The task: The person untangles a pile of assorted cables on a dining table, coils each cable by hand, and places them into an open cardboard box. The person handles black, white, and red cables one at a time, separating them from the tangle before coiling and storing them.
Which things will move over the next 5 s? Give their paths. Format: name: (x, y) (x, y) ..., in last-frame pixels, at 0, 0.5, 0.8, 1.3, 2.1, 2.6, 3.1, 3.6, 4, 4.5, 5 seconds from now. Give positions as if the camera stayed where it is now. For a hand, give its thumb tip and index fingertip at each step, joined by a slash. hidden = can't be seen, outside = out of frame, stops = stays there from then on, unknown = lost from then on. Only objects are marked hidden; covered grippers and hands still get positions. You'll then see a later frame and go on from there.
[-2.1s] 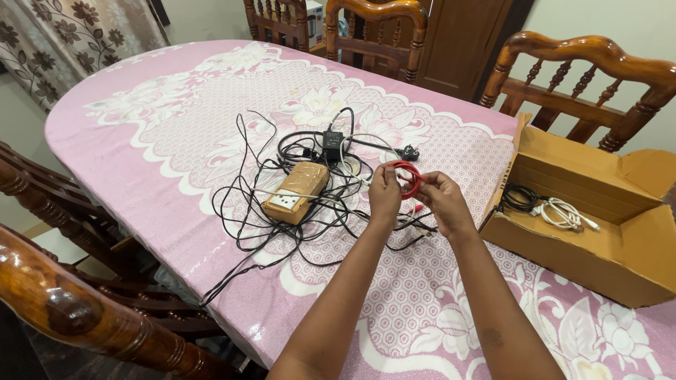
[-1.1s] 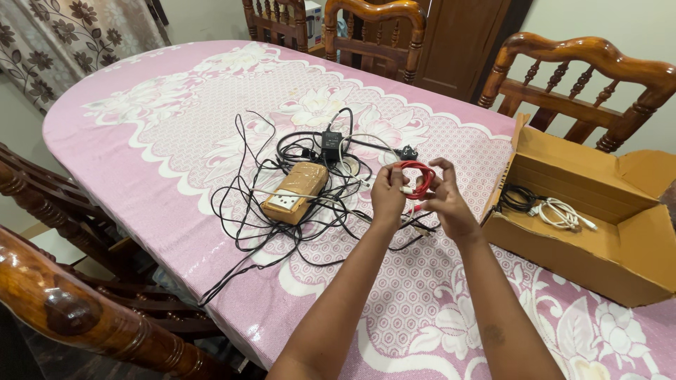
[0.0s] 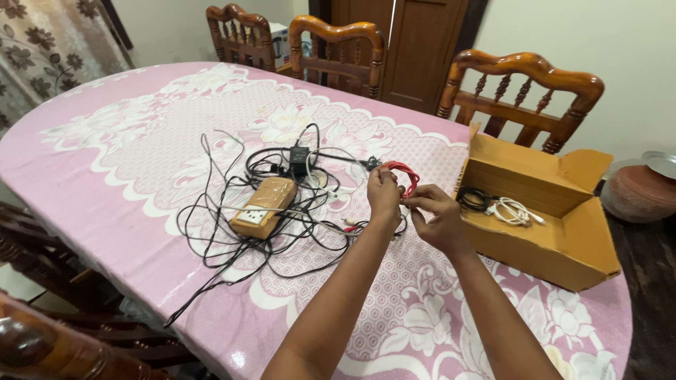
red cable: (399, 179) (477, 183) (525, 183) (554, 187) (546, 222) (550, 224) (542, 221) (542, 226) stops
grey-white cable: (316, 185) (316, 185) (316, 185) (316, 185) (316, 185) (316, 185) (316, 185) (316, 185) (316, 185) (316, 185) (330, 195)
left hand: (384, 166)/(392, 168) (460, 165)/(472, 165) (512, 185)/(507, 187) (545, 188)/(537, 182) (522, 216)/(520, 200) (521, 224)/(518, 212) (515, 198)/(513, 177) (423, 187)/(417, 168) (357, 190)/(347, 172) (283, 174)/(277, 165) (276, 199)/(270, 190)
right hand: (415, 212)/(404, 200) (502, 180)/(483, 184) (552, 179)/(535, 183) (567, 189)/(562, 185) (558, 216)/(556, 207) (549, 220)/(559, 210) (542, 234)/(555, 219) (484, 193)/(490, 172) (406, 194)/(408, 175) (341, 202)/(342, 191) (330, 203)/(330, 191)

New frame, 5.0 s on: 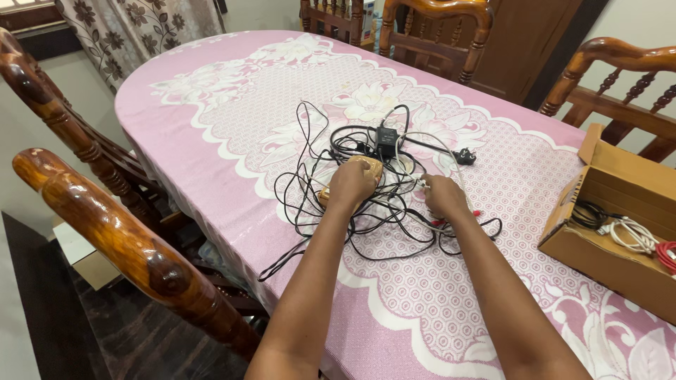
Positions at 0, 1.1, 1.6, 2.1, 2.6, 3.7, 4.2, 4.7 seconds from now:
grey-white cable: (425, 182) (485, 156) (513, 141) (449, 180) (460, 182) (418, 169) (443, 170) (449, 171)
left hand: (374, 177)/(367, 167) (485, 160)/(495, 164) (477, 133)/(501, 141) (461, 146)/(469, 118) (476, 178)/(484, 172) (441, 159)/(450, 147) (466, 183)/(457, 184) (461, 170)/(448, 175)
right hand: (423, 190)/(423, 177) (530, 160)/(544, 148) (537, 165)/(532, 163) (465, 204)/(465, 194) (482, 195)/(491, 189) (441, 219)/(441, 212) (477, 182)/(485, 183) (490, 183)/(480, 196)

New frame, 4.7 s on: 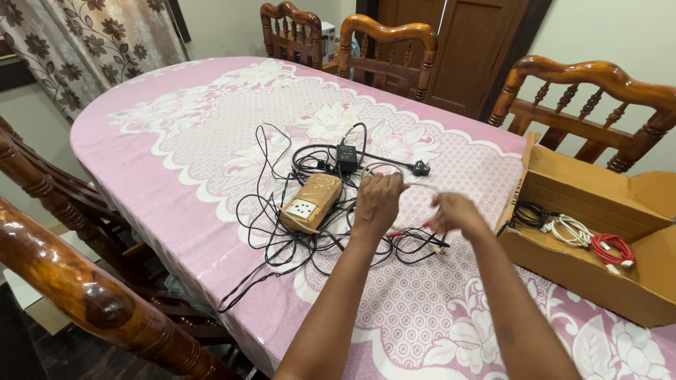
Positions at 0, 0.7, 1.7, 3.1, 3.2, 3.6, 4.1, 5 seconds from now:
grey-white cable: (408, 184) (432, 170) (440, 135) (405, 184) (400, 181) (383, 180) (382, 175) (413, 203)
left hand: (407, 183)/(397, 188) (397, 177)/(394, 188) (366, 180)/(374, 189) (390, 180)/(403, 188) (387, 179)/(402, 184) (389, 181)/(398, 170) (388, 172)/(397, 157) (418, 209)/(417, 222)
right hand: (440, 193)/(433, 206) (454, 166)/(454, 170) (486, 164)/(463, 172) (413, 202)/(408, 201) (409, 201)/(400, 194) (397, 223)/(394, 212) (393, 220)/(391, 215) (430, 192)/(432, 188)

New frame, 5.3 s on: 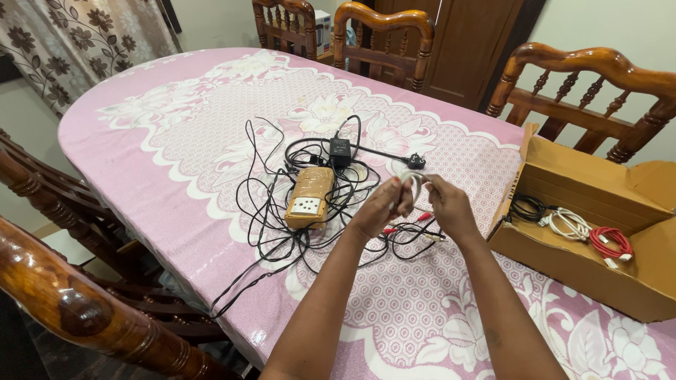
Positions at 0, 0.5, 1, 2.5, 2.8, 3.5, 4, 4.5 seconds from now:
grey-white cable: (412, 185) (380, 172) (401, 173) (382, 191) (411, 185) (397, 166) (375, 166) (402, 189)
left hand: (396, 177)/(410, 192) (387, 173)/(388, 169) (376, 168)/(390, 170) (385, 168)/(395, 175) (377, 152)/(382, 178) (380, 123)/(399, 134) (373, 137)/(389, 133) (405, 185)/(406, 193)
right hand: (427, 187)/(423, 178) (391, 224)/(390, 220) (421, 204)/(416, 199) (395, 213)/(391, 214) (417, 196)/(426, 197) (402, 183)/(397, 188) (403, 203)/(400, 202) (414, 195)/(425, 192)

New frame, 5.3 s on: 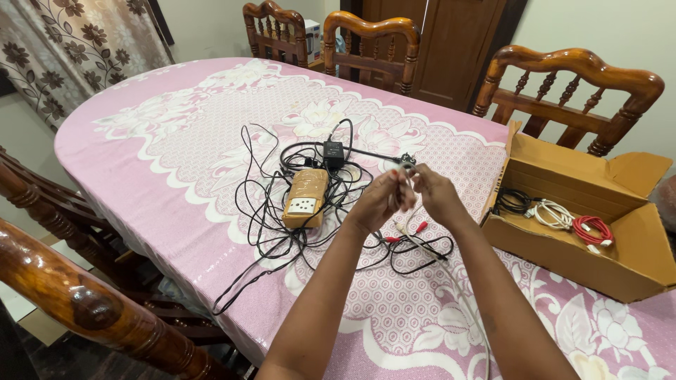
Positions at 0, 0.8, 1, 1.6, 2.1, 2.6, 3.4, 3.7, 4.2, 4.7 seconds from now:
grey-white cable: (406, 176) (390, 176) (398, 185) (378, 161) (386, 163) (409, 175) (386, 166) (399, 183) (410, 178) (403, 180)
left hand: (392, 169)/(404, 183) (393, 185)/(391, 186) (405, 189)/(399, 199) (371, 146)/(389, 147) (398, 168)/(389, 172) (399, 168)/(406, 184) (401, 168)/(399, 167) (410, 188)/(397, 195) (389, 165)/(405, 180) (379, 167)/(392, 182)
right hand: (419, 180)/(410, 171) (416, 180)/(416, 180) (418, 174)/(422, 172) (396, 190)/(396, 180) (411, 172)/(413, 172) (426, 169)/(417, 161) (402, 191)/(406, 191) (420, 178)/(424, 172) (420, 176)/(413, 166) (423, 182)/(411, 183)

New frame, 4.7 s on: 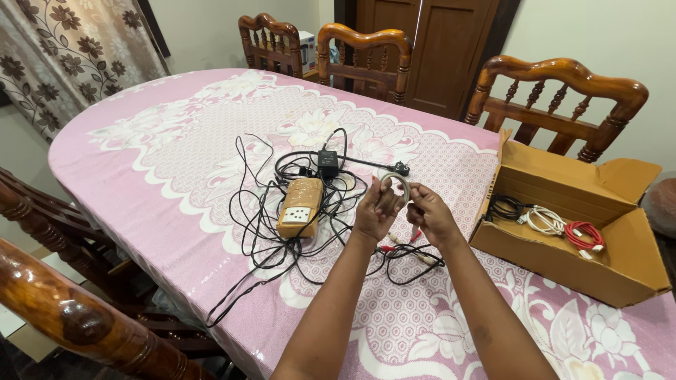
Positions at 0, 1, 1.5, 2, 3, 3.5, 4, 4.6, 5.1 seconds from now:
grey-white cable: (395, 188) (405, 192) (405, 198) (408, 196) (403, 198) (407, 196) (408, 197) (413, 195) (404, 198)
left hand: (371, 176)/(384, 190) (395, 183)/(393, 180) (392, 180)/(398, 191) (393, 181)/(394, 190) (390, 182)/(397, 194) (395, 189)/(395, 193) (400, 196)/(396, 193) (403, 203)/(396, 191) (395, 196)/(395, 196)
right hand: (415, 190)/(403, 191) (416, 187)/(421, 185) (414, 192)/(416, 190) (424, 185)/(418, 191) (414, 199)/(423, 192) (419, 198)/(432, 194) (423, 197)/(438, 188) (424, 191)/(418, 191) (418, 193)/(420, 187)

